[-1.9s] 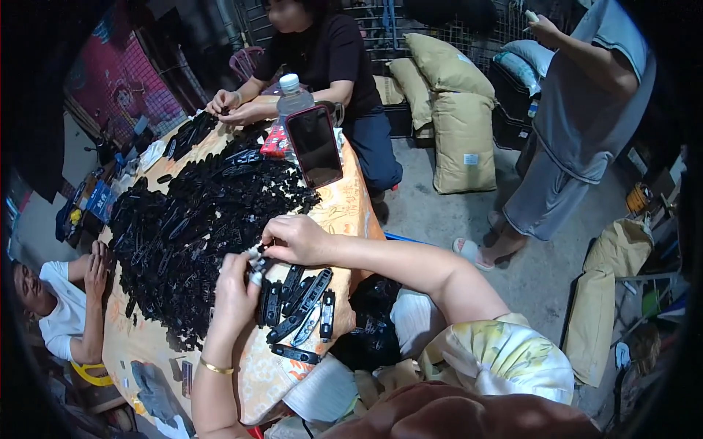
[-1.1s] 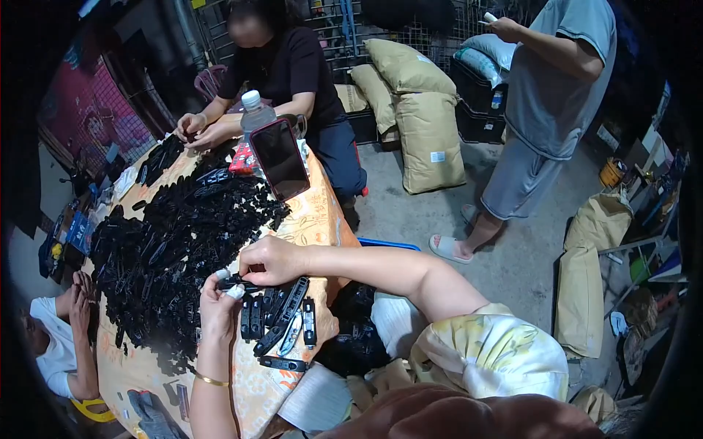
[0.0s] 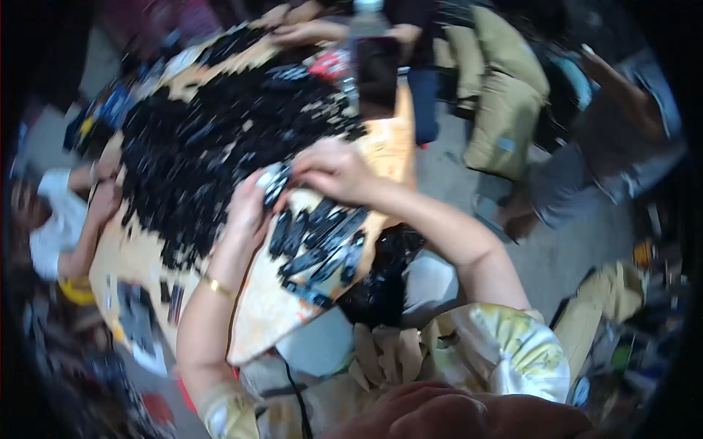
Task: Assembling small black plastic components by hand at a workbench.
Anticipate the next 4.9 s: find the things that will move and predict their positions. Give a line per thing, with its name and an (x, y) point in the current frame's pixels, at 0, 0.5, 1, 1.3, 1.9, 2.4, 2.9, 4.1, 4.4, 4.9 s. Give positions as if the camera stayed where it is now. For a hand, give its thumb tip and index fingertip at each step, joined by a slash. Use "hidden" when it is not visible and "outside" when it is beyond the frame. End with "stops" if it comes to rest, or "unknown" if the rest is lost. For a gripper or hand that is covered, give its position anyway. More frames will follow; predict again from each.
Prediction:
long black plastic shell: (276, 184) (275, 201) (277, 180) (276, 180) (277, 199) (286, 186) (318, 197) stops
long black plastic shell: hidden hidden hidden hidden hidden hidden hidden (246, 162) (270, 174) (287, 166)
small black plastic clip: hidden hidden hidden hidden hidden hidden hidden (314, 155) (284, 163) (284, 160)
left hand: (268, 174)/(281, 168) (280, 176)/(290, 179) (284, 184)/(289, 168) (274, 172)/(285, 168) (280, 177)/(295, 180) (289, 199)/(289, 177) (309, 218)/(312, 183) (230, 150)/(236, 148) (268, 182)/(265, 159) (279, 176)/(276, 157)
right hand: (301, 177)/(299, 172) (298, 192)/(287, 187) (302, 173)/(297, 168) (305, 165)/(298, 159) (305, 188)/(292, 183) (300, 188)/(296, 168) (327, 144)/(331, 132) (307, 161)/(320, 152) (288, 165)/(290, 160) (300, 164)/(296, 158)

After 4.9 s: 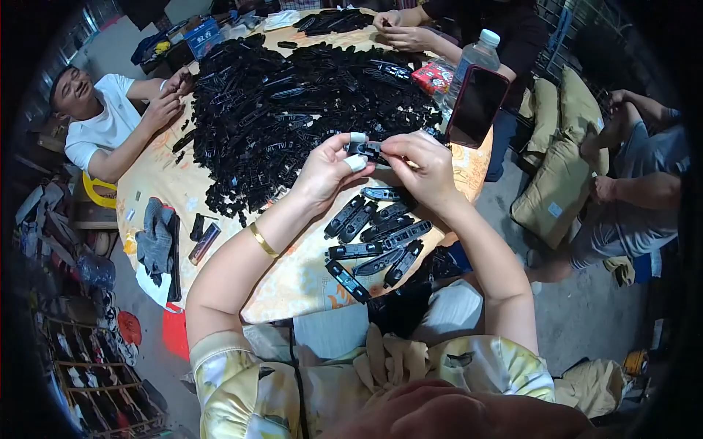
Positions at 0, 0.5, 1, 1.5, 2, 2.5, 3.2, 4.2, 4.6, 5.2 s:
long black plastic shell: (370, 153) (374, 151) (360, 178) (373, 166) (396, 188) (388, 187) stops
long black plastic shell: hidden hidden hidden hidden hidden hidden (338, 122) (372, 152) (376, 148) (376, 145)
small black plastic clip: hidden hidden hidden hidden hidden hidden (403, 145) (392, 140) (385, 145) (384, 146)
left hand: (362, 158)/(363, 140) (362, 151)/(366, 135) (366, 154)/(378, 159) (371, 181)/(375, 157) (386, 204)/(391, 176) (395, 105)/(383, 97) (349, 123)/(347, 109) (369, 148)/(368, 132) (364, 141)/(365, 126) (371, 147)/(369, 130)
right hand: (387, 156)/(387, 149) (390, 159)/(388, 151) (386, 175)/(380, 166) (386, 176)/(388, 154) (430, 142)/(435, 136) (399, 165)/(401, 155) (403, 151)/(405, 140) (401, 148)/(403, 141) (397, 155)/(398, 150) (393, 162)/(393, 153)

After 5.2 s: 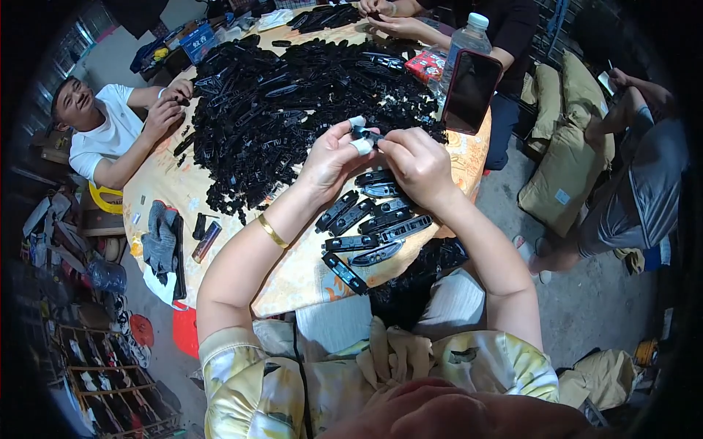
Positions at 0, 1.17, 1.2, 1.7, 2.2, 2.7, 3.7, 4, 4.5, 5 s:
long black plastic shell: (368, 137) (364, 161) (364, 160) (367, 173) (353, 187) (353, 187) (353, 187) (353, 187) hidden hidden
long black plastic shell: hidden hidden hidden hidden hidden (207, 122) (350, 148) (351, 150) (351, 178) (361, 164)
small black plastic clip: hidden hidden hidden hidden hidden (413, 140) (359, 148) (368, 140) hidden hidden
left hand: (362, 140)/(360, 122) (359, 170)/(367, 154) (359, 171)/(367, 154) (366, 175)/(367, 164) (219, 130)/(211, 124) (212, 125)/(209, 115) (352, 154)/(351, 134) (347, 141)/(356, 131) (354, 160)/(368, 164) (358, 178)/(362, 157)
right hand: (386, 153)/(384, 144) (463, 412)/(427, 414) (464, 412)/(427, 415) (440, 424)/(402, 430) (425, 138)/(426, 131) (413, 146)/(418, 138) (375, 158)/(368, 151) (378, 149)/(376, 141) (379, 178)/(366, 173) (374, 172)/(372, 147)

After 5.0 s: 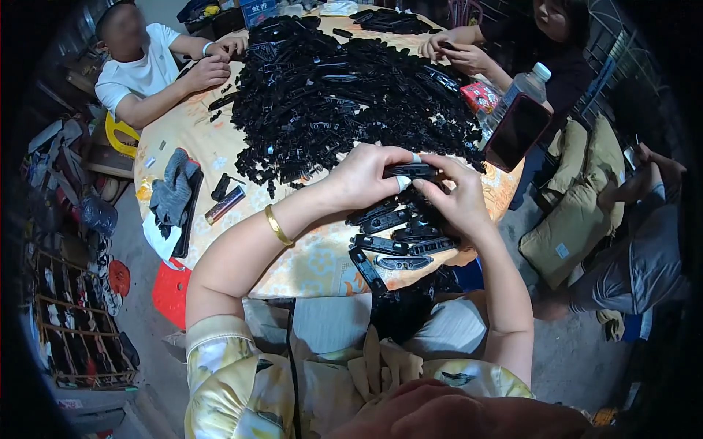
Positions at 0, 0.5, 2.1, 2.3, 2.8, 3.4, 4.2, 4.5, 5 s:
long black plastic shell: (410, 170) (409, 175) (396, 193) (396, 193) (396, 193) hidden hidden hidden hidden
long black plastic shell: hidden hidden (387, 121) (407, 172) (409, 170) (405, 168) (401, 157) (405, 151) (408, 153)
left hand: (404, 183)/(411, 164) (393, 181)/(406, 162) (378, 118)/(376, 103) (403, 178)/(406, 162) (403, 182)/(410, 167) (406, 179)/(410, 163) (405, 167)/(408, 150) (407, 159)/(409, 145) (410, 160)/(410, 144)
right hand: (420, 181)/(425, 157) (451, 156)/(451, 149) (442, 162)/(444, 158) (445, 160)/(450, 156) (427, 170)/(427, 162) (423, 170)/(421, 164) (422, 171)/(419, 164) (424, 164)/(422, 157) (421, 165)/(422, 149)

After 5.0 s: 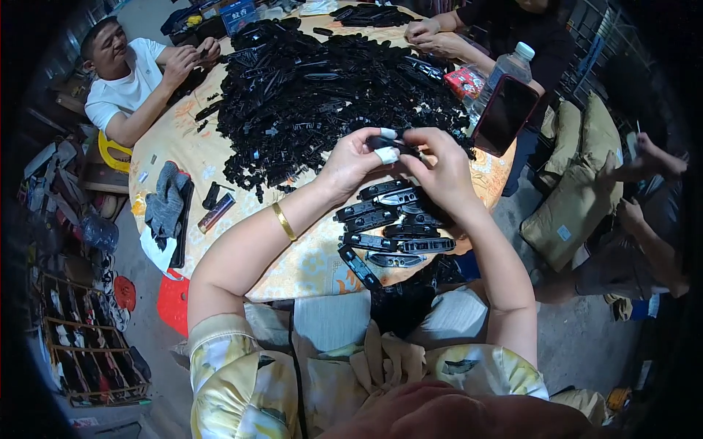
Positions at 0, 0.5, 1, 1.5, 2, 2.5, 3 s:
long black plastic shell: (392, 146) (393, 153) (391, 176) stops
long black plastic shell: hidden hidden hidden hidden (287, 77) (328, 114) (395, 141)
small black plastic clip: hidden hidden hidden hidden (420, 134) (422, 145) (403, 133)
left hand: (394, 152)/(394, 137) (397, 161)/(397, 143) (278, 105)/(272, 94) (262, 111)/(266, 105) (277, 89)/(283, 78) (325, 91)/(333, 85) (378, 137)/(385, 120)
right hand: (406, 156)/(406, 141) (403, 170)/(401, 154) (405, 177)/(398, 170) (415, 144)/(419, 132) (424, 139)/(425, 131) (427, 147)/(430, 143) (412, 145)/(413, 136)

